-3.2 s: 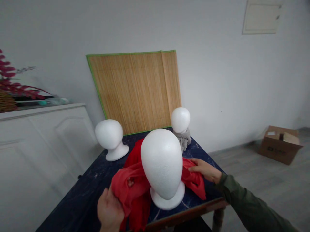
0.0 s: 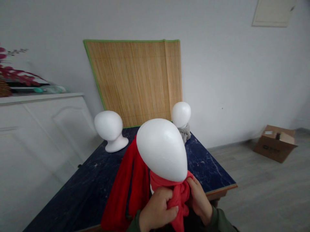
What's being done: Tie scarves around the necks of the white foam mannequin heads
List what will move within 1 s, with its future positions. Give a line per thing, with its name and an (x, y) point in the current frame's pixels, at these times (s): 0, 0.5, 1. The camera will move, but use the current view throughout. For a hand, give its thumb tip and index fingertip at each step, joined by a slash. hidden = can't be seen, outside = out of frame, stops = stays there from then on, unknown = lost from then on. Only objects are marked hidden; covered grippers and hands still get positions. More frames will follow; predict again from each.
white foam mannequin head: (162, 152) (195, 125) (198, 127)
coral pink scarf: (177, 195) (192, 153) (191, 157)
bright red scarf: (128, 184) (128, 184) (134, 171)
left hand: (176, 208)/(172, 210) (151, 164)/(148, 158) (130, 165)/(130, 155)
right hand: (184, 177)/(181, 174) (202, 146)/(201, 147) (202, 150)/(207, 146)

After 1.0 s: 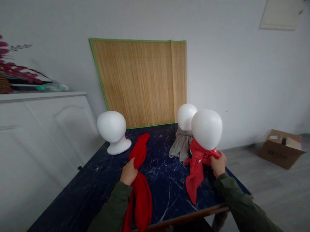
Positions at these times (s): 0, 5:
coral pink scarf: (199, 162) (217, 177)
bright red scarf: (139, 177) outside
left hand: (134, 169)/(134, 158) outside
right hand: (210, 155)/(215, 151) (186, 200)/(178, 198)

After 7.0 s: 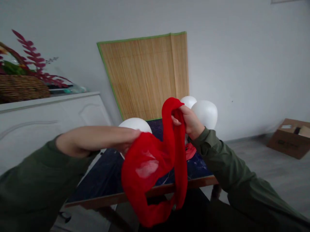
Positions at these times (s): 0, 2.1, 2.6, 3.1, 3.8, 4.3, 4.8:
white foam mannequin head: (135, 126) (135, 126) (135, 126) (135, 126) (135, 126) (147, 140) (212, 139)
bright red scarf: (157, 158) (162, 157) (161, 175) (149, 178) (144, 174) (154, 185) (213, 180)
left hand: (147, 139)/(145, 150) (79, 150)/(84, 148) (137, 182)/(139, 183) unknown
right hand: (172, 103)/(173, 115) (171, 170)/(167, 157) (158, 169)/(156, 169) (151, 175)/(146, 176) (168, 158)/(166, 150) (164, 160)/(158, 150) (221, 156)/(216, 154)

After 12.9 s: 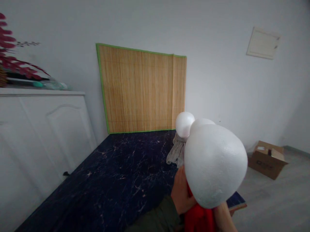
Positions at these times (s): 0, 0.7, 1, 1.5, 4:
white foam mannequin head: (215, 166) (148, 144) (148, 144) (148, 144) (105, 134)
bright red scarf: (199, 218) (154, 185) (155, 184) (153, 183) (143, 180)
right hand: (213, 195)/(208, 187) (159, 162)/(158, 153) (165, 163)/(162, 155) (163, 161)/(160, 155) (161, 162)/(158, 159)

